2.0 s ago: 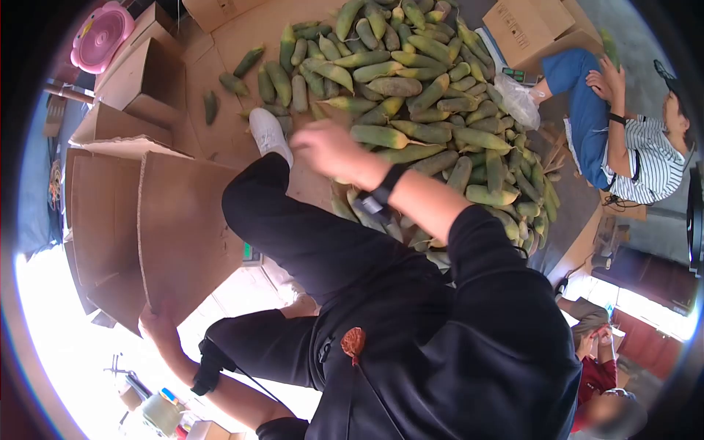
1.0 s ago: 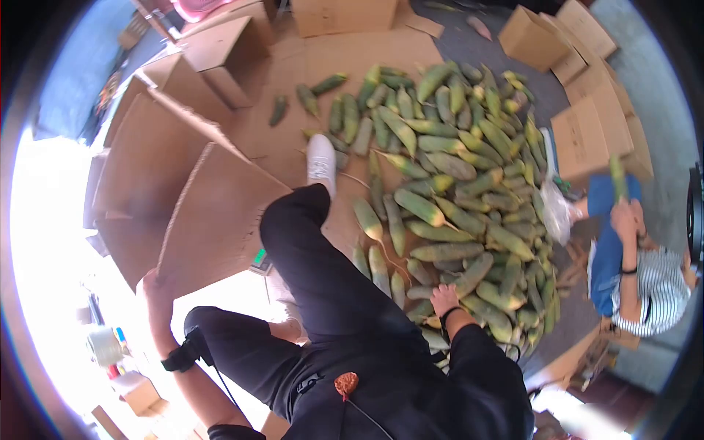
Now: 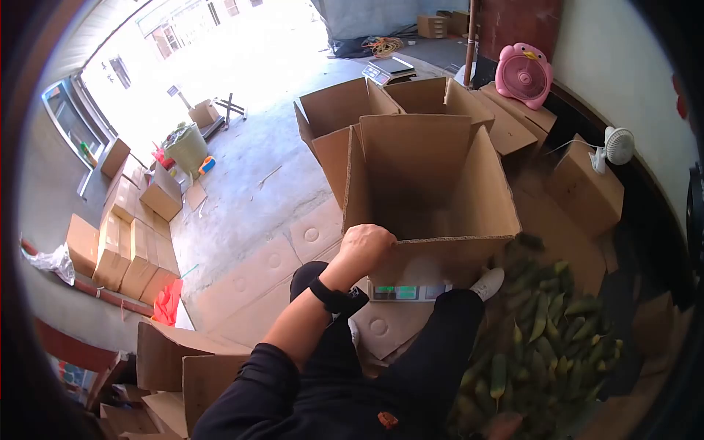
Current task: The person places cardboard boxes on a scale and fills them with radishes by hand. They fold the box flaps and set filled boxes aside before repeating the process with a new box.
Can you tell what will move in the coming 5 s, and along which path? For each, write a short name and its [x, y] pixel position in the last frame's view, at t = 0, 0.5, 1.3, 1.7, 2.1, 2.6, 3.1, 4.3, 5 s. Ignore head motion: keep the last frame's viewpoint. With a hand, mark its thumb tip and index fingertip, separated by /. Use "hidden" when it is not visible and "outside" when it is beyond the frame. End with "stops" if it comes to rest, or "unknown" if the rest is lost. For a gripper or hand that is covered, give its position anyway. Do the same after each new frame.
open cardboard box: [424, 192] [418, 192] [421, 194] [436, 199] [443, 221] [441, 233] [436, 230] [434, 230] [431, 222]
thick gray-green radish: [522, 399] [569, 320] [454, 224] hidden hidden hidden hidden hidden hidden
long green radish: outside outside outside outside outside outside outside outside [531, 298]
right hand: [507, 415]/[514, 413] [588, 346]/[601, 336] [452, 222]/[463, 206] [472, 218]/[471, 216] [514, 313]/[516, 308] outside outside outside [531, 319]/[517, 311]

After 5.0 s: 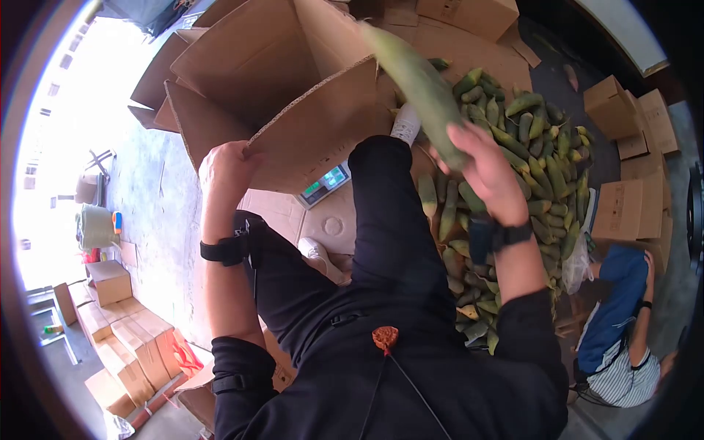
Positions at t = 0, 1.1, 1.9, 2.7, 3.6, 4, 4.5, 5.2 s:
open cardboard box: [275, 99] [296, 110] [292, 105] [297, 109] [296, 109] [292, 112] [286, 106] [296, 98]
light green radish with yellow tip: [513, 309] [513, 309] [513, 309] [505, 289] [490, 281] [496, 233] [404, 43] hidden
right hand: [455, 128]/[433, 127] [472, 305]/[473, 304] [489, 303]/[505, 289] [508, 293]/[521, 294] [524, 294]/[513, 294] [516, 225]/[512, 224] [558, 26]/[515, 2] [392, 96]/[387, 93]

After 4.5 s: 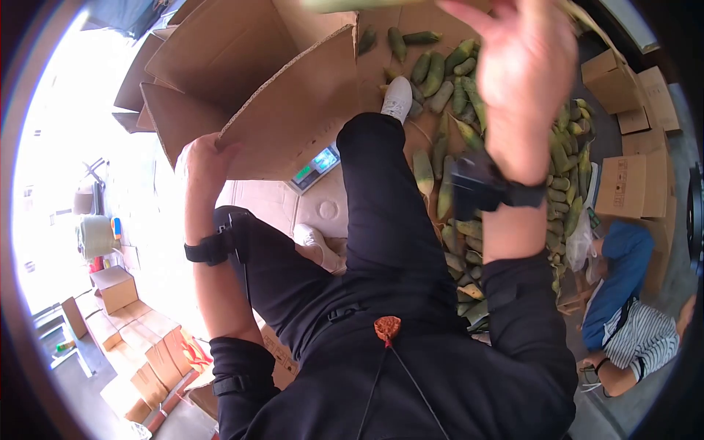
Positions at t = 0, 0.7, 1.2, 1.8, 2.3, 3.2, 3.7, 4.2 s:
short pale radish with long root: [422, 173] [422, 173] [422, 173] [422, 173] [423, 172] [455, 160] [368, 106] [267, 63]
right hand: outside [368, 71]/[363, 68] [478, 207]/[475, 209] [438, 241]/[441, 238] [435, 226]/[432, 228] [478, 126]/[469, 123] unknown

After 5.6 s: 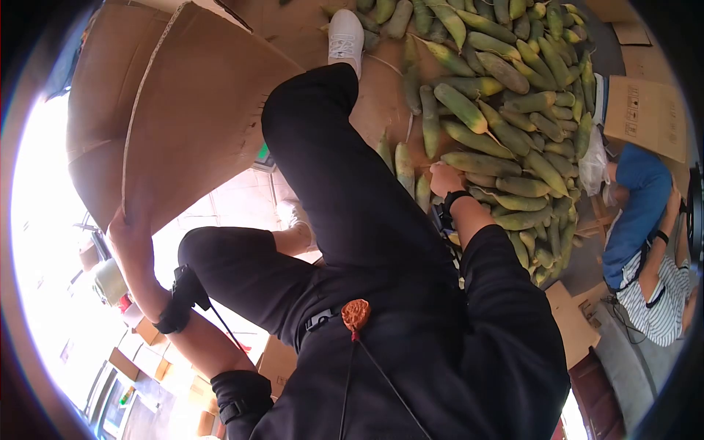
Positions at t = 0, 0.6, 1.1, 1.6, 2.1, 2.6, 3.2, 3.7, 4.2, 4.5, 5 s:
open cardboard box: [165, 115] [165, 113] [161, 120] [164, 123] [164, 123] [164, 123] [145, 111] [135, 133] [133, 142] [126, 162] [127, 179]
small yellow-green radish: [422, 192] [422, 192] [447, 198] [455, 173] outside hidden hidden hidden hidden hidden hidden
left hand: [145, 197]/[139, 194] [145, 204]/[140, 200] [145, 204]/[140, 201] [101, 259]/[93, 251] [173, 215]/[167, 203] unknown
right hand: [438, 177]/[435, 172] [430, 174]/[429, 174] [453, 173]/[453, 174] [476, 152]/[472, 150] unknown

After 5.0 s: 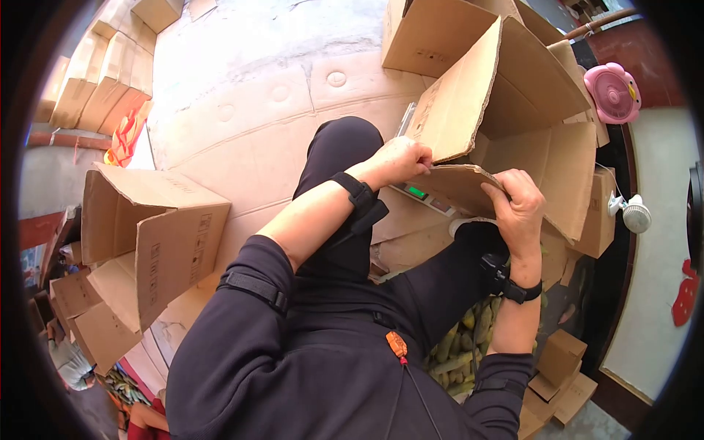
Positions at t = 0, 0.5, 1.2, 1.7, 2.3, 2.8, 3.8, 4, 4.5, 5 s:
open cardboard box: [500, 132] [513, 140] [487, 167] [487, 149] [486, 149] [487, 156] [502, 159] [500, 154] [494, 155] [499, 162]
long pale green radish: hidden hidden hidden hidden hidden hidden [636, 308] [598, 217] hidden hidden
left hand: [423, 169]/[422, 166] [428, 168]/[426, 162] [433, 155]/[433, 152] [439, 154]/[439, 149] [435, 146]/[433, 143] [434, 143]/[432, 138] [435, 171]/[439, 148] [436, 172]/[439, 150] [430, 165]/[435, 153] [485, 118]/[485, 105]
right hand: [491, 185]/[497, 183] [496, 179]/[503, 176] [560, 288]/[561, 284] [444, 329]/[446, 327] [416, 321]/[419, 313] [421, 329]/[428, 323] [636, 313]/[643, 310] [615, 229]/[635, 229] [583, 275]/[582, 270] [442, 346]/[440, 345]

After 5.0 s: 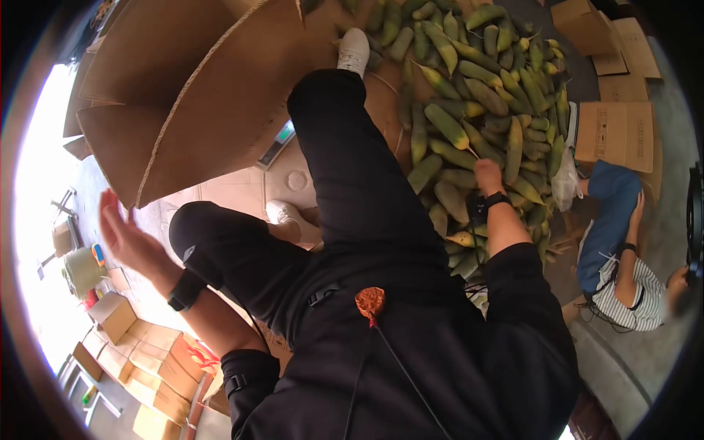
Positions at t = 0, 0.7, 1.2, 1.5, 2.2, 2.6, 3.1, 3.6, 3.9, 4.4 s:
open cardboard box: [192, 99] [192, 99] [206, 95] [205, 97] [195, 93] [185, 106] [186, 102] [182, 111] stops
plump gray-brown radish: [451, 201] [451, 201] [447, 195] [444, 194] [428, 63] outside hidden hidden hidden hidden
left hand: [110, 207]/[107, 193] [128, 162]/[139, 149] [129, 161]/[139, 147] [128, 165]/[138, 148] [126, 172]/[135, 154] [131, 168]/[139, 158] [131, 167]/[139, 162] [120, 213]/[113, 201] [144, 280]/[134, 275] [201, 375]/[192, 382]
right hand: [475, 166]/[475, 166] [441, 242]/[448, 233] [449, 215]/[465, 193] [447, 214]/[462, 197] [468, 53]/[445, 48] outside [375, 52]/[370, 46] [424, 189]/[421, 192] [425, 179]/[419, 183] [415, 176]/[407, 178]

